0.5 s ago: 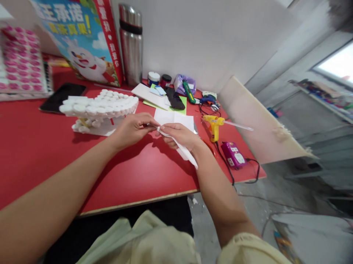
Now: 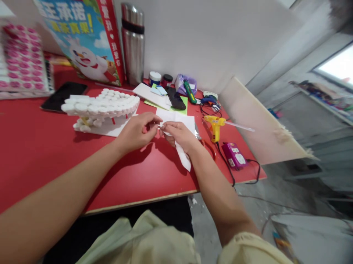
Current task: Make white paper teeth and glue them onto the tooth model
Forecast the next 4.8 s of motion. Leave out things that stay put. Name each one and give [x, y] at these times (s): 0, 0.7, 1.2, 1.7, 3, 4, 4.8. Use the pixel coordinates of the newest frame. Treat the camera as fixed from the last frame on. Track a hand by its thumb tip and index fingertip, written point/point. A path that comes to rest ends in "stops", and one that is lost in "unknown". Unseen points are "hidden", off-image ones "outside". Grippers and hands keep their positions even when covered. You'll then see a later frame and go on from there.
white tissue paper strip: [179, 150] [183, 155] [180, 151] [182, 154] [176, 151] [176, 144] [180, 143]
left hand: [158, 125]/[162, 123] [158, 131]/[154, 138] [159, 134]/[155, 138] [159, 125]/[159, 138] [157, 126]/[154, 130] stops
right hand: [161, 126]/[162, 134] [160, 132]/[161, 137] [162, 131]/[164, 136] [164, 132]/[164, 139] [158, 124]/[165, 132] [163, 118]/[161, 132] [161, 118]/[162, 133]

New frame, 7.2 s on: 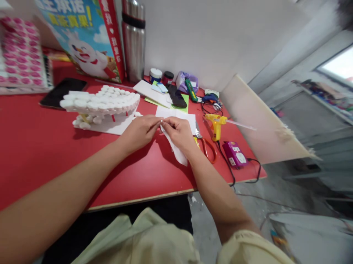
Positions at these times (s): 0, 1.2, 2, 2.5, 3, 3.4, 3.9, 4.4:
left hand: [161, 123]/[163, 129] [159, 126]/[159, 129] [159, 125]/[160, 130] [159, 118]/[163, 121] [160, 120]/[161, 126] [159, 120]/[159, 126] [159, 122]/[160, 125] [163, 122]/[167, 121]
right hand: [161, 123]/[158, 127] [162, 123]/[165, 132] [159, 124]/[161, 132] [171, 108]/[163, 123] [160, 123]/[159, 119] [160, 122]/[166, 125] [160, 121]/[165, 128] [164, 118]/[168, 122]

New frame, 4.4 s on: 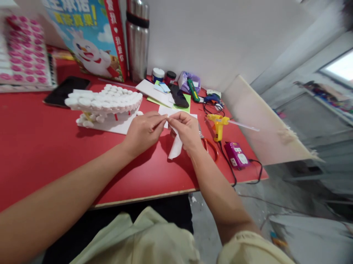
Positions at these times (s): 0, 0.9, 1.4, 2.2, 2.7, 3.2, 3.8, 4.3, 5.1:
white tissue paper strip: [176, 145] [179, 147] [178, 145] [173, 132] [175, 141] [171, 141] [175, 144] [177, 142] [174, 135]
left hand: [166, 121]/[170, 121] [156, 125]/[166, 124] [162, 122]/[163, 129] [160, 115]/[160, 122] [162, 117]/[162, 125] [162, 118]/[161, 128] [165, 121]/[170, 118] [167, 118]/[169, 122] [160, 116]/[164, 119]
right hand: [167, 117]/[170, 122] [162, 121]/[167, 125] [161, 119]/[165, 123] [174, 106]/[164, 115] [163, 119]/[160, 113] [159, 117]/[165, 126] [166, 113]/[167, 123] [165, 118]/[164, 122] [172, 107]/[164, 117]

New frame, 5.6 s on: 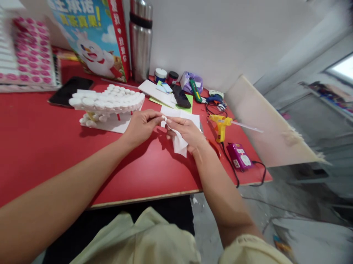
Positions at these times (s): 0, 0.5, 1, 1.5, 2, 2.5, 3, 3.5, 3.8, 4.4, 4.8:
white tissue paper strip: [178, 141] [170, 123] [175, 136] [174, 135] [178, 136] [175, 138] [175, 134] [173, 125] [172, 133] [178, 135] [175, 132]
left hand: [164, 118]/[166, 121] [165, 117]/[167, 120] [168, 119]/[171, 120] [167, 115]/[168, 120] [170, 117]/[175, 116] [168, 119]/[170, 121] [168, 118]/[169, 120] [167, 116]/[168, 118] [168, 116]/[170, 117] [173, 122]/[172, 124] [170, 120]/[169, 124]
right hand: [164, 119]/[163, 121] [165, 118]/[169, 122] [168, 115]/[171, 120] [165, 115]/[169, 122] [169, 112]/[173, 117] [165, 119]/[167, 121] [170, 116]/[171, 115] [167, 117]/[169, 123] [166, 114]/[167, 120] [169, 120]/[170, 125] [168, 121]/[170, 127]

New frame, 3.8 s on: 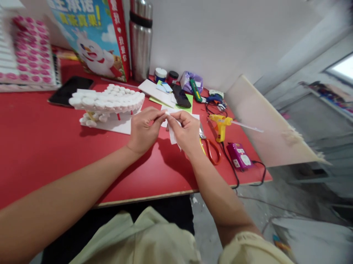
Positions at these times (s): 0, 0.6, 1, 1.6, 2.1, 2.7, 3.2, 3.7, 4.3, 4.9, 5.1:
white tissue paper strip: [172, 133] [179, 135] [176, 131] [178, 133] [180, 134] [176, 125] [177, 133] [177, 132] [175, 136] [179, 136] [180, 136]
left hand: [168, 115]/[171, 117] [173, 122]/[172, 124] [170, 119]/[170, 123] [170, 119]/[170, 121] [172, 117]/[167, 122] [169, 118]/[167, 121] [172, 127]/[164, 124] [169, 119]/[169, 120] [170, 119]/[168, 118] [172, 123]/[173, 120] [173, 127]/[177, 123]
right hand: [167, 114]/[167, 120] [169, 120]/[171, 125] [169, 121]/[171, 127] [172, 111]/[166, 122] [167, 119]/[166, 118] [169, 119]/[171, 125] [167, 124]/[170, 130] [167, 119]/[168, 125] [167, 118]/[167, 122] [169, 122]/[171, 125] [169, 124]/[169, 126]

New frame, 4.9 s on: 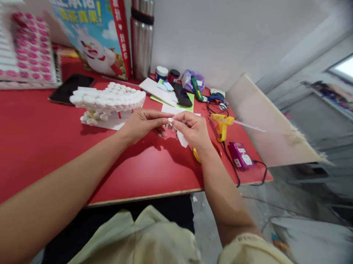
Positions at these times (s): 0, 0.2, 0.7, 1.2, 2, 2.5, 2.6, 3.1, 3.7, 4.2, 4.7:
white tissue paper strip: [180, 135] [181, 135] [177, 136] [182, 132] [176, 121] [178, 121] [178, 121] [176, 122] [176, 123] [177, 128] [172, 123]
left hand: [173, 122]/[174, 119] [175, 126]/[179, 122] [171, 119]/[176, 121] [173, 120]/[176, 124] [170, 115]/[170, 121] [171, 116]/[177, 112] [172, 115]/[179, 113] [170, 122]/[170, 118] [172, 122]/[171, 121] [169, 120]/[170, 118] [170, 117]/[168, 117]
right hand: [170, 121]/[172, 123] [170, 123]/[170, 124] [167, 117]/[170, 121] [175, 109]/[168, 122] [169, 115]/[173, 121] [171, 116]/[171, 121] [171, 117]/[172, 121] [169, 120]/[172, 125] [168, 120]/[171, 123] [174, 110]/[166, 119] [170, 118]/[165, 117]

